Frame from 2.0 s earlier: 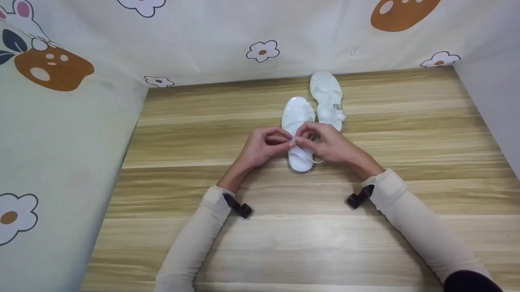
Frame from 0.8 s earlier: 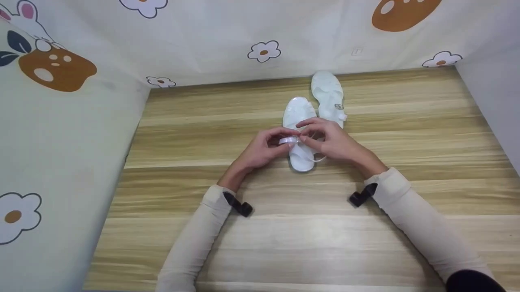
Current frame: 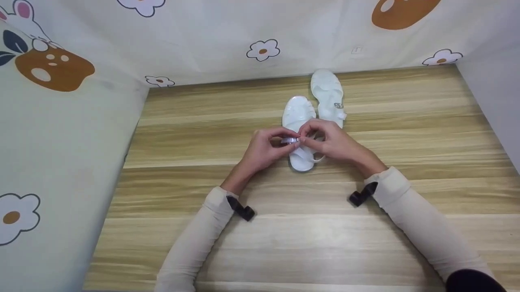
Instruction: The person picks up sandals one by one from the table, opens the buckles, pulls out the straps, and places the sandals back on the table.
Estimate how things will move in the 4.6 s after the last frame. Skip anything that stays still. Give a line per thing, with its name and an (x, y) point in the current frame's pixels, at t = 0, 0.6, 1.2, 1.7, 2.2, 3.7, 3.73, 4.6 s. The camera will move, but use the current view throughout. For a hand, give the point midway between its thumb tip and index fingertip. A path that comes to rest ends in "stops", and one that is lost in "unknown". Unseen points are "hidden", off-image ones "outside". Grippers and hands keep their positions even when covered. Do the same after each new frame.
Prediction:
right hand: (298, 143) (298, 145) (299, 146) (299, 144) (298, 146) (304, 142) (304, 142) (312, 127)

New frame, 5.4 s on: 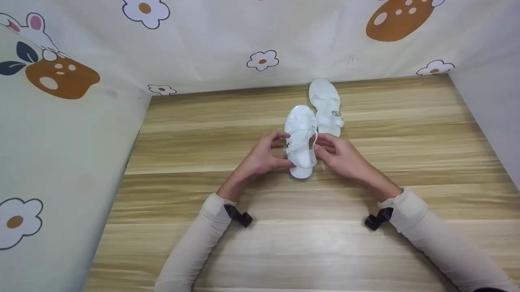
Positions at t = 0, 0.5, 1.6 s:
white buckled sandal: (301, 141) (298, 137) (292, 112)
left hand: (289, 154) (290, 155) (286, 126)
right hand: (309, 144) (303, 144) (291, 116)

